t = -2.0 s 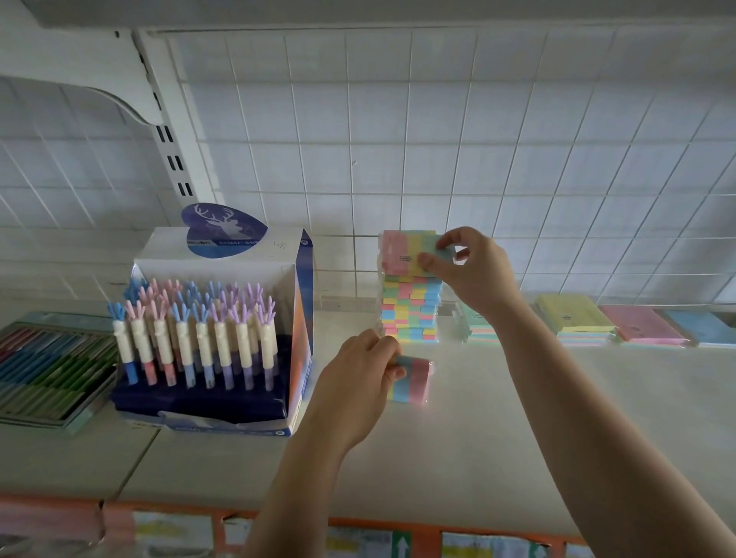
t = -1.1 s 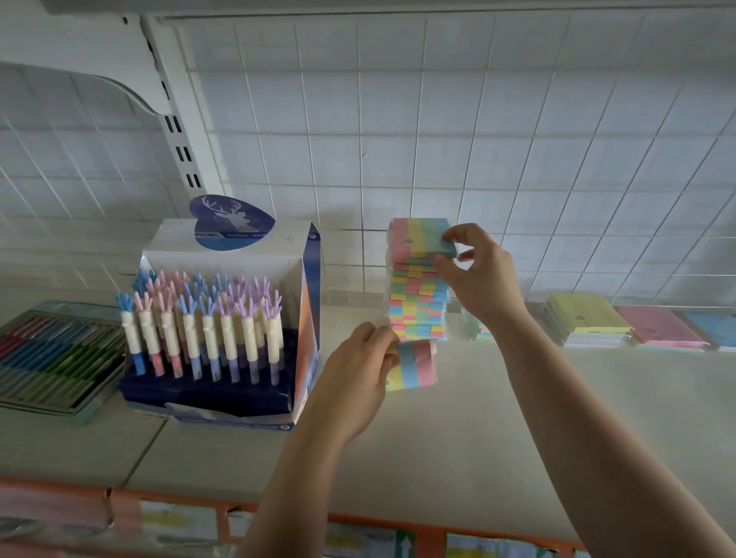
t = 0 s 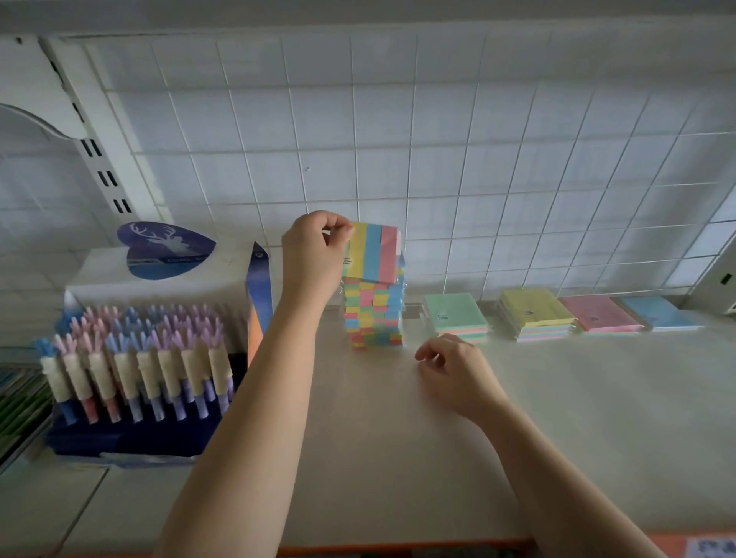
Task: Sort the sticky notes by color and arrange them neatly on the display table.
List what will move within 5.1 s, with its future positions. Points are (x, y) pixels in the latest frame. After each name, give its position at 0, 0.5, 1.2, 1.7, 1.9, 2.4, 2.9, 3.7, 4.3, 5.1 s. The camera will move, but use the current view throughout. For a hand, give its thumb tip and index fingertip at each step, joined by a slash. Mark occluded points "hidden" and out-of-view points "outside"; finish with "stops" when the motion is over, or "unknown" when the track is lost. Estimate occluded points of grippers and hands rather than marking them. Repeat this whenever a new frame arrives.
left hand: (345, 226)/(348, 230) (376, 273)/(359, 239) (378, 259)/(350, 237) (381, 258)/(350, 237) (369, 271)/(340, 236) (368, 340)/(354, 328) (540, 386)/(520, 370) outside outside outside
right hand: (428, 368)/(418, 364) (420, 366)/(414, 367) (418, 364)/(412, 364) (417, 365)/(412, 364) (418, 367)/(413, 363) (446, 360)/(439, 353) (568, 387)/(561, 375) outside outside outside

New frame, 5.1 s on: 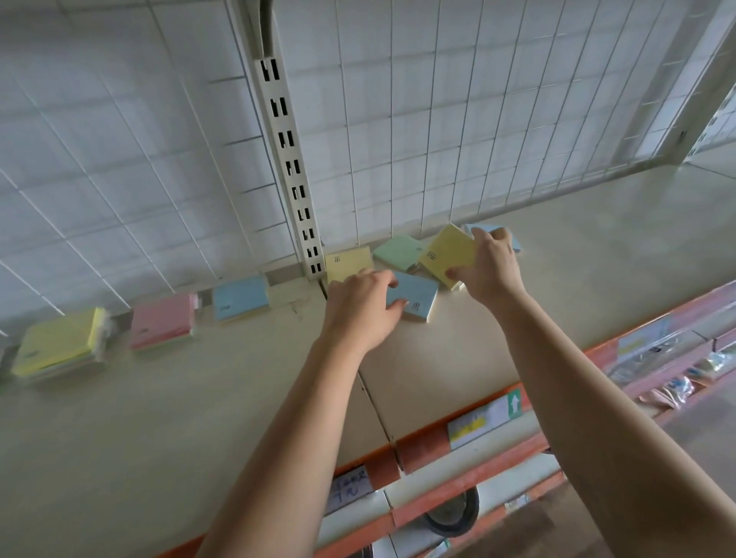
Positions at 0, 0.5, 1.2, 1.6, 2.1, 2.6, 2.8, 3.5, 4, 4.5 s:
yellow sticky note pad: (450, 254) (467, 273) (423, 282) (278, 311) (112, 343) (44, 346) (47, 343) (45, 336) stops
blue sticky note pad: (412, 295) (420, 293) (363, 320) (234, 351) (57, 405) outside outside outside outside (86, 381)
left hand: (403, 295)/(393, 279) (432, 302)/(398, 285) (359, 321)/(347, 309) (218, 354)/(214, 334) (33, 409)/(21, 390) outside outside outside outside (69, 384)/(55, 372)
right hand: (447, 275)/(469, 243) (476, 280)/(480, 261) (430, 281)/(436, 267) (283, 313)/(291, 292) (129, 326)/(123, 307) (53, 334)/(55, 314) (29, 376)/(64, 316) (27, 354)/(71, 324) (38, 355)/(61, 327) (168, 338)/(169, 333)

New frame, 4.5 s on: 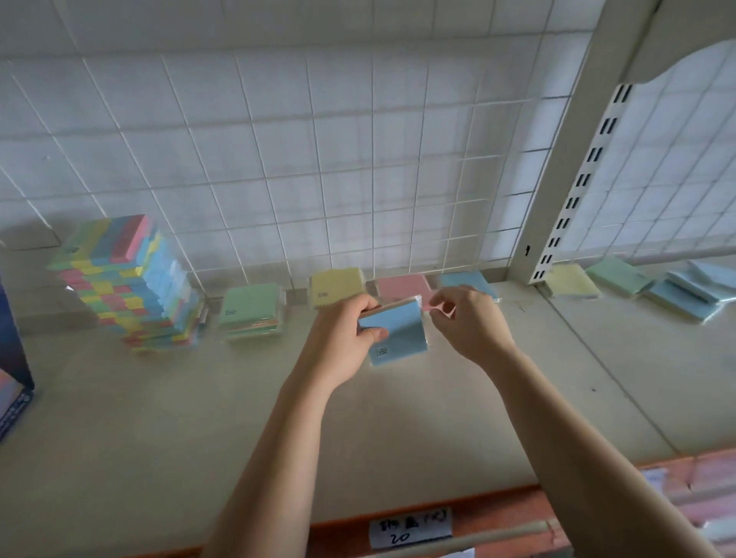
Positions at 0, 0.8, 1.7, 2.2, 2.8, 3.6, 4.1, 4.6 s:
blue sticky note pad: (393, 331) (473, 286) (477, 288) (469, 284) stops
left hand: (385, 330)/(383, 318) (465, 280)/(460, 262) (478, 303)/(464, 290) (468, 302)/(456, 285) (467, 304)/(455, 287) (490, 303)/(485, 286) (577, 280)/(569, 268) (673, 275)/(652, 260)
right hand: (435, 310)/(431, 306) (540, 321)/(533, 318) (544, 329)/(534, 329) (545, 328)/(535, 328) (546, 327)/(535, 328) (546, 329)/(539, 325) (612, 297)/(605, 289) (714, 271)/(697, 271)

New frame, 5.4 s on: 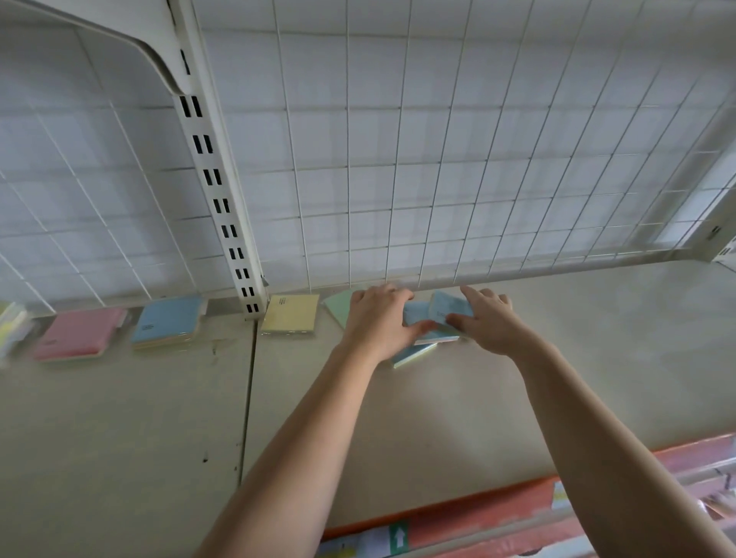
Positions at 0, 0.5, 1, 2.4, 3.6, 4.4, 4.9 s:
blue sticky note pad: (450, 308) (465, 319) (489, 307) (136, 344) (156, 343) (148, 320) (151, 314)
blue sticky note pad: (420, 316) (421, 322) (431, 326) (41, 381) (27, 384) (22, 386) (21, 387)
left hand: (436, 321)/(411, 293) (435, 328)/(407, 293) (436, 350)/(420, 304) (52, 379)/(52, 357) (37, 382)/(39, 354) stops
right hand: (448, 315)/(462, 296) (465, 314)/(477, 305) (501, 299)/(508, 294) (150, 336)/(147, 320) (154, 369)/(173, 315) (150, 341)/(170, 313) (165, 332)/(175, 313)

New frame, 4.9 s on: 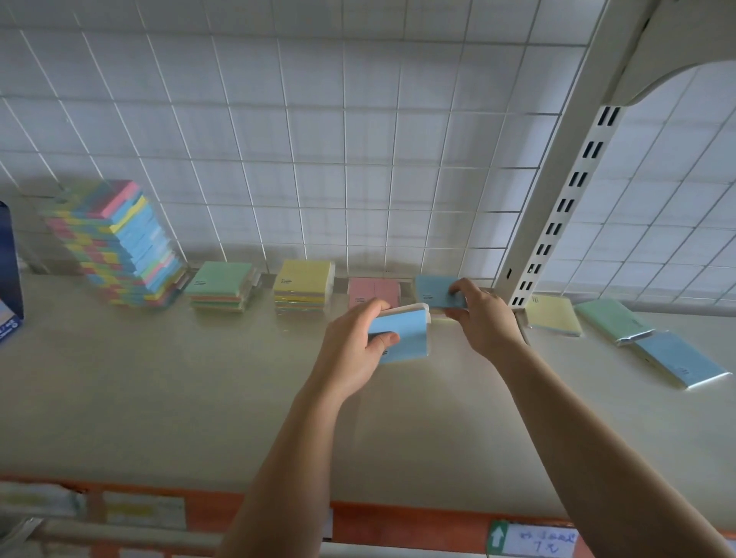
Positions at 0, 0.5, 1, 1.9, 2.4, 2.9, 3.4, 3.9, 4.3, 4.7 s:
blue sticky note pad: (439, 291) (461, 295) hidden hidden hidden hidden hidden hidden hidden hidden
blue sticky note pad: (399, 334) (424, 305) (445, 302) (444, 296) (444, 290) (444, 287) stops
blue sticky note pad: (680, 359) (680, 359) (680, 359) (680, 359) (680, 359) (680, 359) (680, 359) (680, 359) (706, 351) outside
left hand: (393, 332)/(390, 312) (419, 306)/(415, 289) (444, 298)/(427, 271) (452, 314)/(432, 293) (440, 304)/(428, 285) (437, 301)/(427, 282) (466, 292)/(466, 282) (582, 311)/(583, 303) (613, 320)/(608, 311) (637, 321)/(605, 302)
right hand: (450, 309)/(456, 293) (463, 330)/(473, 298) (496, 351)/(489, 352) (494, 347)/(486, 344) (496, 345)/(486, 344) (497, 347)/(486, 344) (517, 339)/(510, 334) (642, 344)/(656, 337) (658, 358)/(692, 338) (706, 364)/outside

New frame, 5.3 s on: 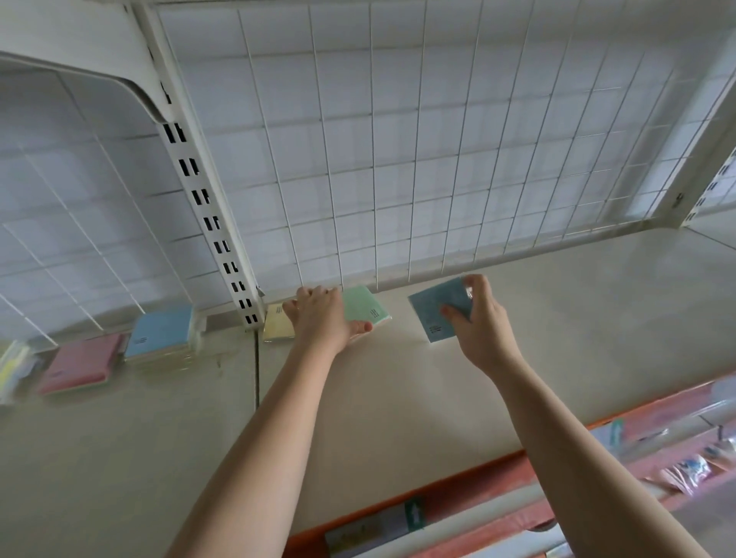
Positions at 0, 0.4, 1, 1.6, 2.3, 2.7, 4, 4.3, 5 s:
blue sticky note pad: (442, 308) (436, 311) (289, 341) (8, 414) outside (50, 367) (131, 329) (131, 329) (103, 338)
green sticky note pad: (362, 307) (357, 312) (244, 334) outside outside outside outside (8, 416) outside
left hand: (371, 323)/(340, 301) (361, 330)/(349, 292) (224, 337)/(221, 316) outside outside outside outside outside outside
right hand: (445, 306)/(458, 286) (441, 305)/(457, 300) (316, 322)/(323, 298) (85, 388)/(98, 376) (44, 375)/(55, 361) (114, 353)/(116, 319) (165, 343)/(168, 320) (163, 345)/(165, 322) (46, 402)/(44, 394)

